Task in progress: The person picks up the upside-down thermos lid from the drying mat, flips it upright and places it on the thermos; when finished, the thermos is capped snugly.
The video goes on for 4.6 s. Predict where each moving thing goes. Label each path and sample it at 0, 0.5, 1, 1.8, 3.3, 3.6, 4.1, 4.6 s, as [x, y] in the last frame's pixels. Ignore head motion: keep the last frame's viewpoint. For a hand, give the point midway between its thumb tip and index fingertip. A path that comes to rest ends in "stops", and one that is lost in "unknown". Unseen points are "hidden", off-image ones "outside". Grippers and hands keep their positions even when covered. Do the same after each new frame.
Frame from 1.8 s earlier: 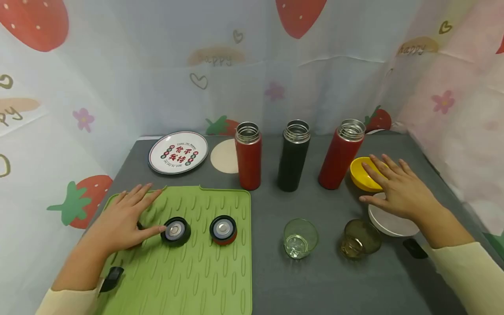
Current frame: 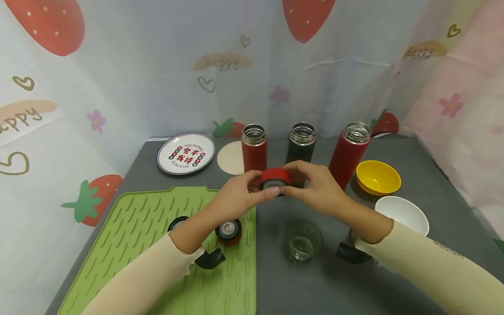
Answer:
red thermos lid with steel top: [274, 180] [251, 125] [254, 129] stops
left hand: [270, 182] [251, 127] [253, 129] [249, 131] [239, 125] [251, 126] [254, 129] [253, 130]
right hand: [274, 180] [258, 148] [249, 144] stops

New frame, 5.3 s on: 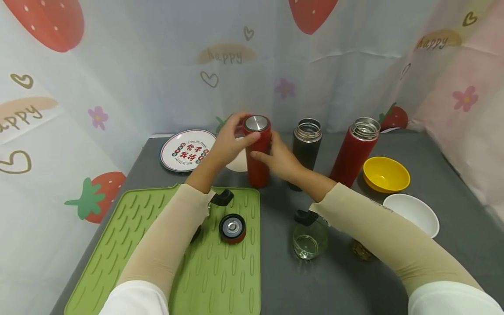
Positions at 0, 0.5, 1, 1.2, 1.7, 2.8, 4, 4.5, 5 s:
black thermos lid: [196, 234] [196, 234] [185, 228] [187, 226] [254, 192] [306, 121] [311, 124] stops
left hand: [254, 126] [253, 129] [193, 219] [194, 221] [255, 188] [301, 121] [291, 121] [291, 120] [302, 122]
right hand: [255, 142] [256, 142] [256, 142] [255, 145] [262, 184] [296, 151] stops

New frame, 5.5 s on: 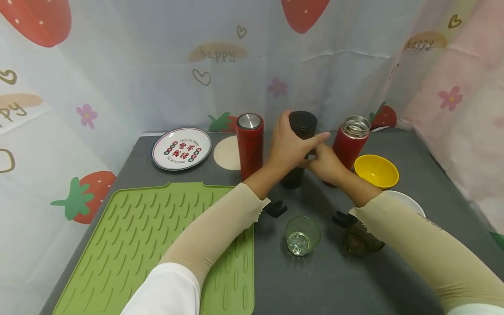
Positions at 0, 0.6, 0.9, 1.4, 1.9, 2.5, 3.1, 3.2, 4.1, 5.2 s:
red thermos lid with steel top: [229, 233] [229, 233] [229, 233] [229, 233] [229, 233] [226, 228] [241, 205] [261, 196] [362, 131] [357, 123]
left hand: [302, 123] [297, 123] [299, 123] [294, 123] [278, 152] [225, 222] [244, 199] [260, 192] [351, 132] [348, 127]
right hand: [290, 151] [289, 151] [289, 149] [288, 148] [289, 148] [291, 146] [296, 159] [285, 175] [354, 135] [337, 151]

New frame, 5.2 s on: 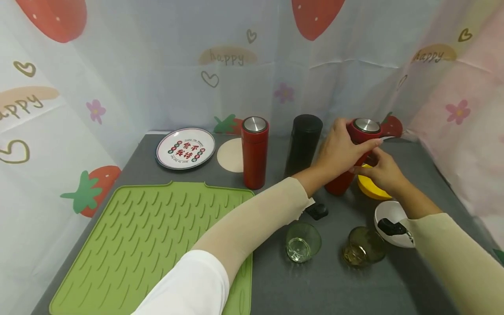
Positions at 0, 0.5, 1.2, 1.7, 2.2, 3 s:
left hand: [354, 134] [349, 130] [340, 127] [351, 128] [359, 128] [357, 131]

